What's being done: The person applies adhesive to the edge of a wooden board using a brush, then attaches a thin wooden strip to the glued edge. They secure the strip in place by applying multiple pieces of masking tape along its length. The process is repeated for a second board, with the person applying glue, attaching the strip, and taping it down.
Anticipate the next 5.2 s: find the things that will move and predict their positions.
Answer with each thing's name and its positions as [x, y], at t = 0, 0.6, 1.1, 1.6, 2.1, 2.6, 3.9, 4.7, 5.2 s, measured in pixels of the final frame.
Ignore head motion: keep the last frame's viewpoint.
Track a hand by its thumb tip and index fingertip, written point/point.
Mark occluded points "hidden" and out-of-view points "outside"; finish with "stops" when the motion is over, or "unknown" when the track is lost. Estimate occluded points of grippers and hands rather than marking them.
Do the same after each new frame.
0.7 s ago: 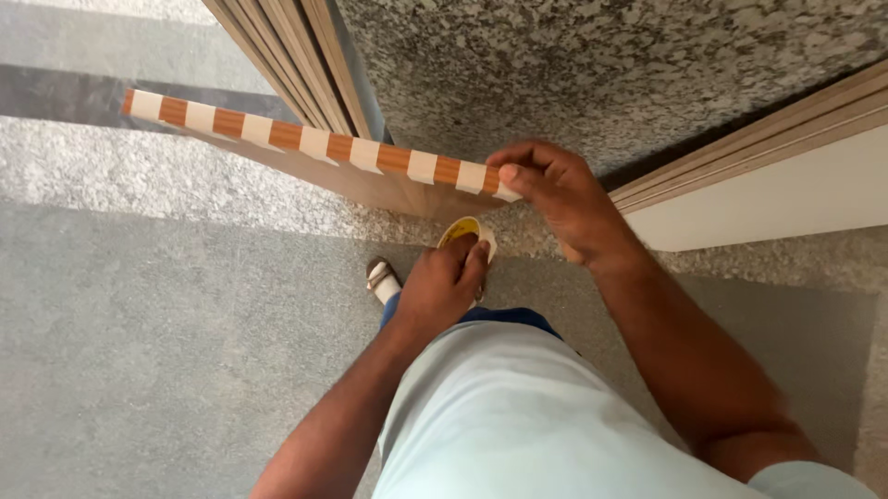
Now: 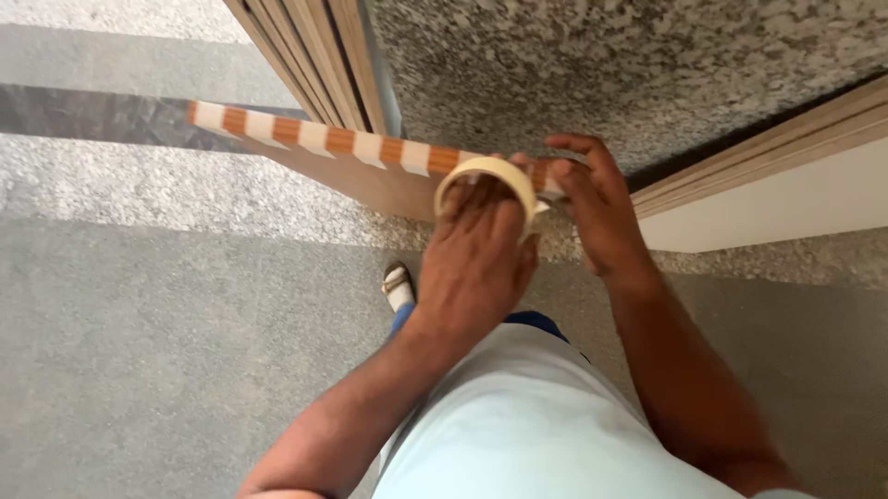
wooden board with taped edge strip: [382, 173] [421, 171] [432, 178] [410, 185] [433, 223] [399, 182] [394, 151] [390, 174] [426, 212]
roll of masking tape: [486, 191] [145, 127] outside outside outside outside hidden hidden hidden
left hand: [524, 235]/[508, 172] [275, 150]/[196, 89] outside unknown
right hand: [559, 163]/[551, 144] [597, 149]/[592, 134] [611, 160]/[604, 146] [599, 172]/[601, 153] [567, 227]/[596, 199] [584, 181]/[592, 147] outside/[729, 122] [639, 147]/[650, 150] [557, 205]/[588, 201]

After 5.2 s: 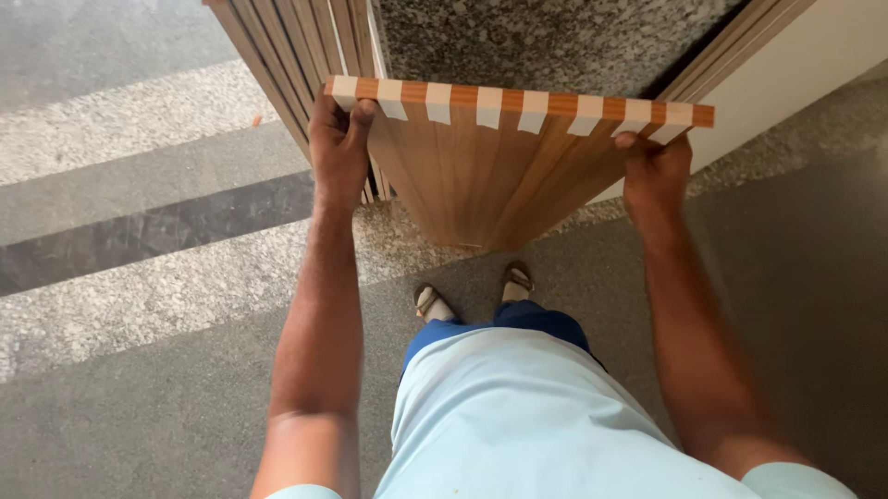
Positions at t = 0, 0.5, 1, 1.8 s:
wooden board with taped edge strip: [499, 164] [490, 163] [417, 219] [329, 272]
left hand: [374, 87]/[364, 71] [459, 184]/[411, 143] [486, 288]/[457, 281] [278, 331]/[272, 324]
right hand: [614, 111]/[630, 107] [589, 164]/[590, 154] [512, 299]/[468, 262] [314, 152]/[308, 63]

